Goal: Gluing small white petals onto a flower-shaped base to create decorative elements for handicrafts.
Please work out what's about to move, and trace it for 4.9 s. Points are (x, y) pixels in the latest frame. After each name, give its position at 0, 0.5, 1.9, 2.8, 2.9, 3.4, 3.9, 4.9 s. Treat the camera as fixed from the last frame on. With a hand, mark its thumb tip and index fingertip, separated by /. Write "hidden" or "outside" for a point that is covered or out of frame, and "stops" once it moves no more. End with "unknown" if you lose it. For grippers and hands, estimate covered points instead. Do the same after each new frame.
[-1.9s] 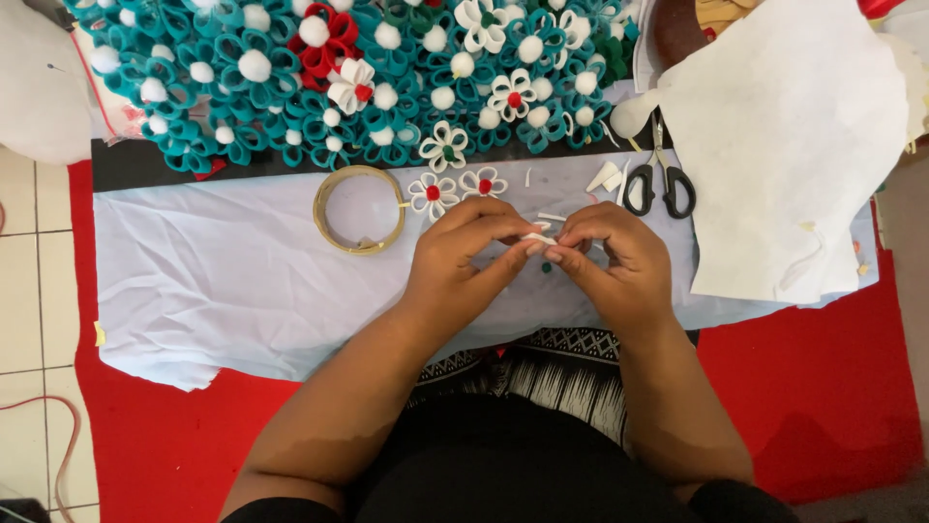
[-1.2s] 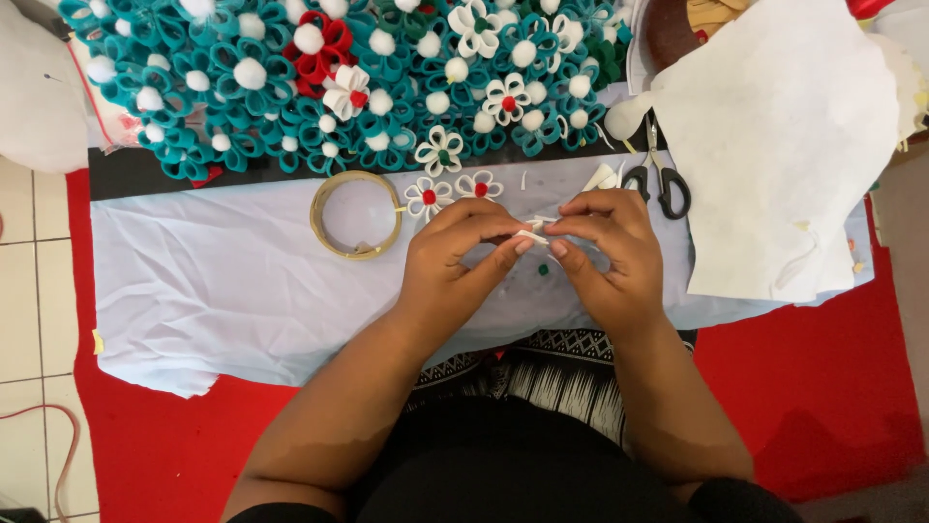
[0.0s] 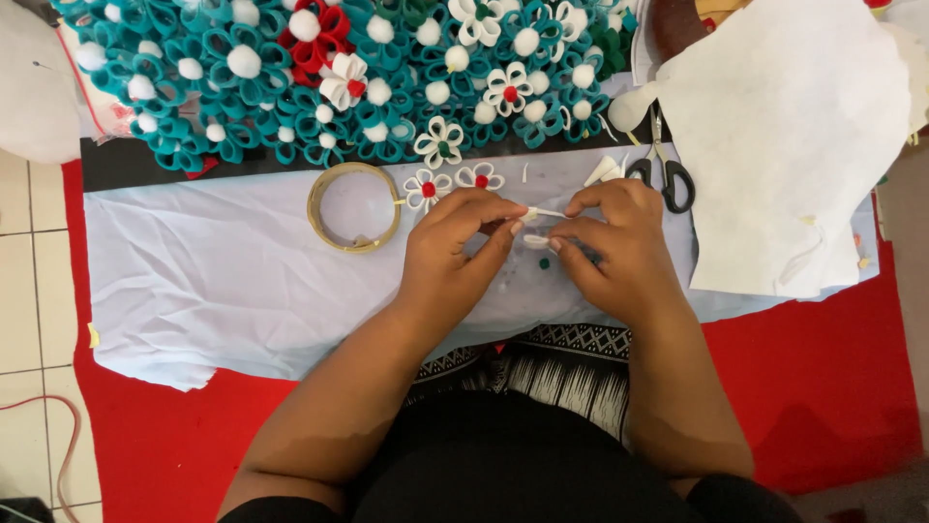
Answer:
white glue bottle: (631, 109) (638, 106) (565, 195) (562, 200) (561, 201) (568, 199) (599, 163) (572, 164)
white felt petal: (525, 216) (532, 222) (512, 227) (512, 229) (511, 228) (512, 228) (512, 229) (501, 224)
left hand: (516, 218)/(524, 206) (519, 230)/(530, 217) (505, 233)/(516, 199) (504, 234)/(515, 196) (503, 235)/(516, 196) (504, 234)/(515, 196) (503, 237)/(515, 195) (492, 232)/(506, 190)
right hand: (551, 230)/(554, 240) (624, 117)/(658, 90) (585, 182)/(564, 184) (585, 176)/(558, 188) (585, 175)/(559, 188) (584, 173)/(573, 188) (596, 167)/(604, 153) (546, 236)/(540, 225)

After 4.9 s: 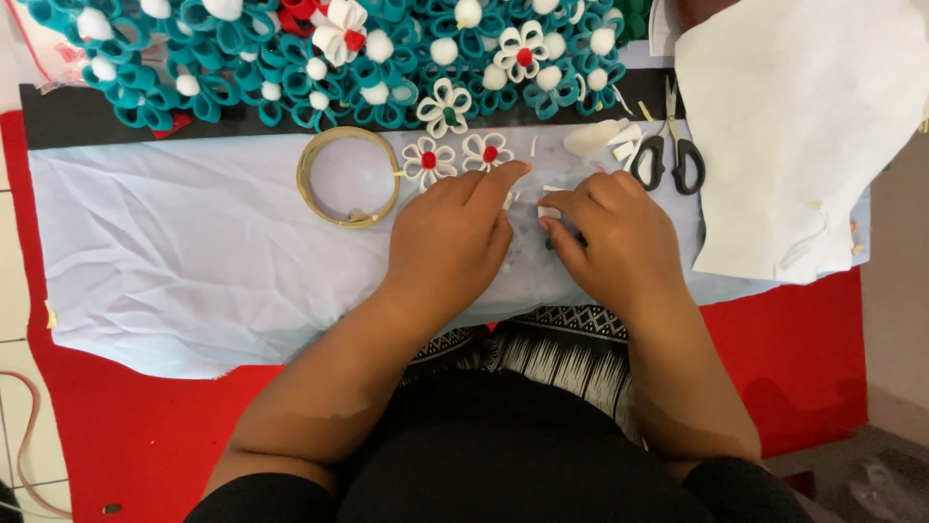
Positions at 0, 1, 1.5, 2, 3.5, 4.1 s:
white felt petal: (549, 211) (527, 221) (527, 222) (532, 228) (529, 228) hidden
left hand: (498, 209)/(515, 164) (507, 217)/(529, 173) (511, 218)/(539, 178) (516, 217)/(549, 185) (520, 218)/(553, 187) (497, 227)/(545, 182)
right hand: (552, 215)/(547, 203) (548, 215)/(535, 227) (545, 215)/(532, 227) (536, 224)/(543, 221) (529, 235)/(553, 213) (657, 177)/(654, 179)

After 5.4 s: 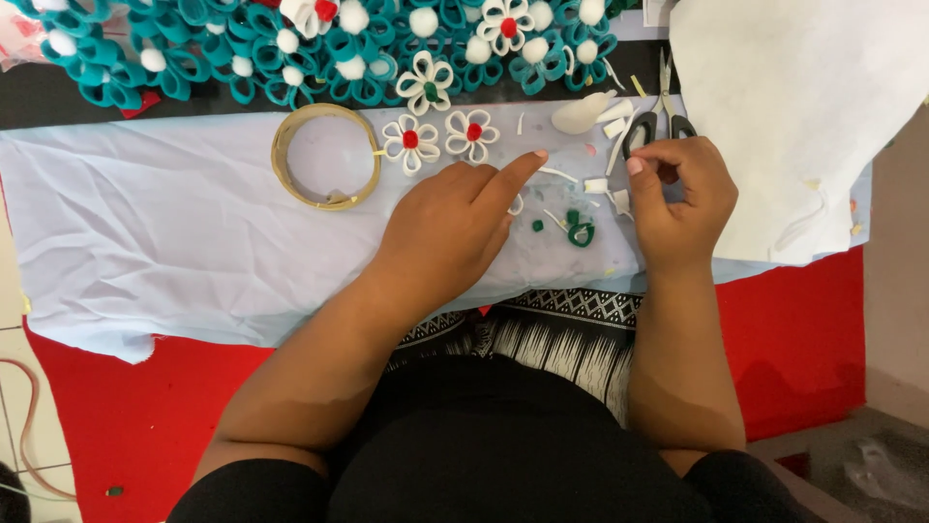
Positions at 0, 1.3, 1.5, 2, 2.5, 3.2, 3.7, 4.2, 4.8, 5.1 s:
white glue bottle: (579, 115) (579, 115) (579, 115) (579, 115) (579, 115) (579, 115) (585, 148) (574, 134) (591, 116) (591, 116)
white felt petal: (595, 186) (607, 171) (565, 193) (530, 212) (496, 179) (489, 169) (500, 172) (505, 171) (515, 167) (522, 177)
left hand: (500, 211)/(537, 159) (511, 188)/(514, 167) (537, 213)/(541, 181) (524, 216)/(526, 200) (495, 185)/(489, 171) (492, 182)/(491, 148) (501, 179)/(507, 152) (507, 181)/(508, 155) (505, 175)/(519, 150) (517, 185)/(521, 165)
right hand: (638, 155)/(633, 162) (612, 174)/(616, 176) (573, 204)/(582, 197) (500, 247)/(547, 164) (487, 249)/(507, 229) (612, 143)/(625, 114) (577, 143)/(591, 146) (555, 136)/(580, 126) (549, 148)/(607, 91) (539, 185)/(552, 170)

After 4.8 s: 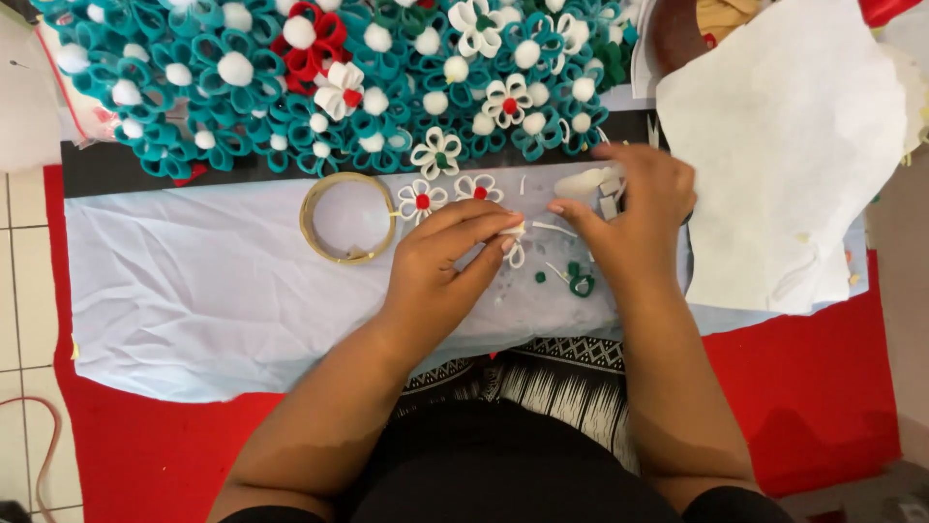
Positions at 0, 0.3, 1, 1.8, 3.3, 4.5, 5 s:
white glue bottle: (584, 183) (584, 183) (584, 183) (584, 183) (578, 182) (603, 206) (599, 208)
white felt petal: (514, 228) (521, 236) (511, 227) (534, 250) (520, 227) (534, 243) (530, 243)
left hand: (506, 234)/(517, 213) (517, 242)/(520, 226) (511, 237)/(514, 219) (523, 247)/(544, 221) (510, 233)/(518, 222) (525, 257)/(531, 256) (523, 257)/(527, 257)
right hand: (548, 205)/(599, 156) (537, 242)/(549, 228) (567, 242)/(576, 232) (548, 248)/(532, 231) (564, 188)/(589, 177) (653, 204)/(593, 202) (657, 201)/(589, 202)

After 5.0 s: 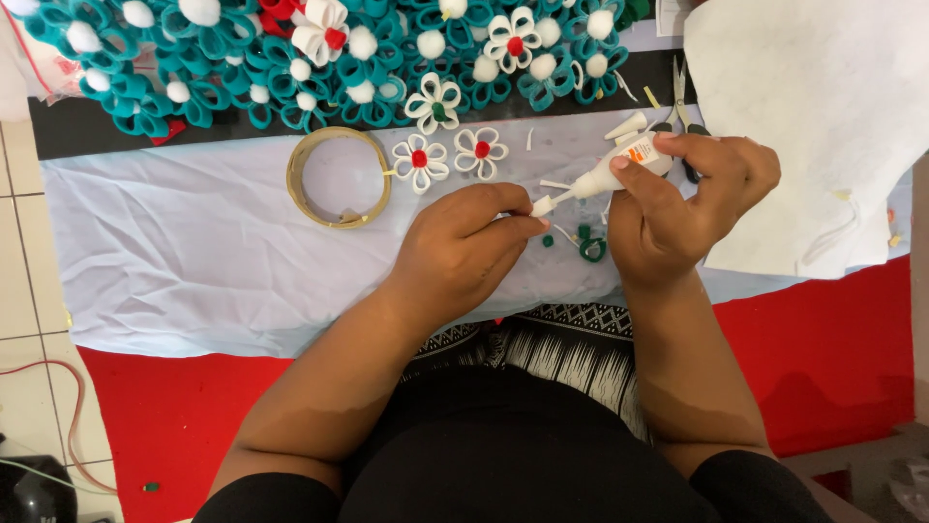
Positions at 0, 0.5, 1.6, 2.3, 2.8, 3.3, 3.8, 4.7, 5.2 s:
white glue bottle: (621, 166) (621, 167) (611, 142) stops
white felt petal: (541, 206) (544, 209) (512, 177) (525, 199) (559, 214) (543, 215) stops
left hand: (533, 223)/(539, 223) (534, 224)/(542, 225) (505, 185)/(518, 178) (521, 202)/(528, 179) (537, 219)/(566, 197) (506, 206)/(533, 165) (510, 209)/(535, 164) (527, 225)/(539, 169) (526, 224)/(542, 169)
right hand: (688, 158)/(610, 159) (677, 148)/(609, 163) (594, 148)/(627, 156) (538, 212)/(534, 205) (559, 211)/(561, 211) (558, 208)/(565, 219) (551, 210)/(557, 219) (552, 211)/(558, 218) (550, 222)/(558, 206)

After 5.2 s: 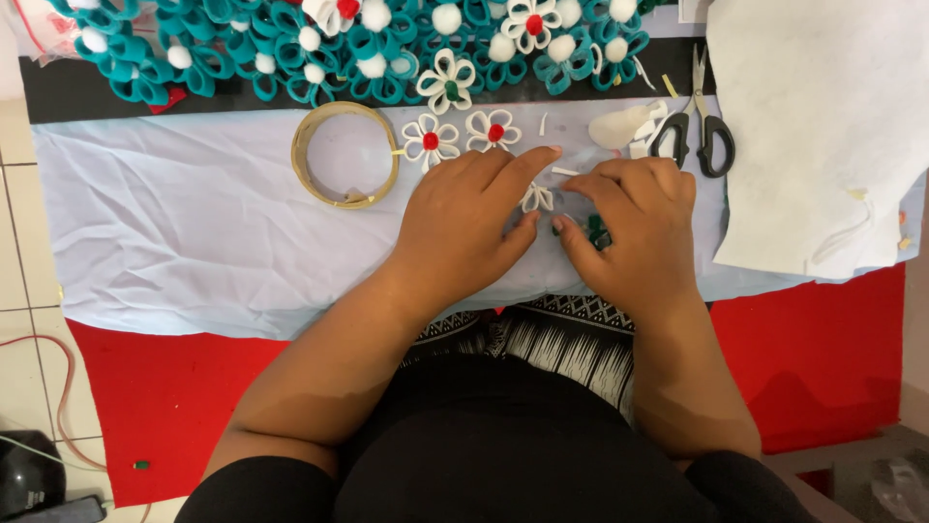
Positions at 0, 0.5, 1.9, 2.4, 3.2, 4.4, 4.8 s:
white felt petal: (546, 199) (546, 199) (546, 199) (546, 199) (561, 186) stops
left hand: (532, 209)/(551, 150) (532, 209)/(554, 151) (521, 201)/(549, 147) (515, 193)/(546, 146) (532, 200)/(560, 154) (526, 196)/(555, 152) (525, 194)/(552, 148)
right hand: (557, 207)/(566, 191) (554, 204)/(557, 188) (574, 199)/(587, 200) (553, 194)/(572, 194) (550, 205)/(558, 205) (550, 201)/(559, 209) (557, 201)/(560, 213)

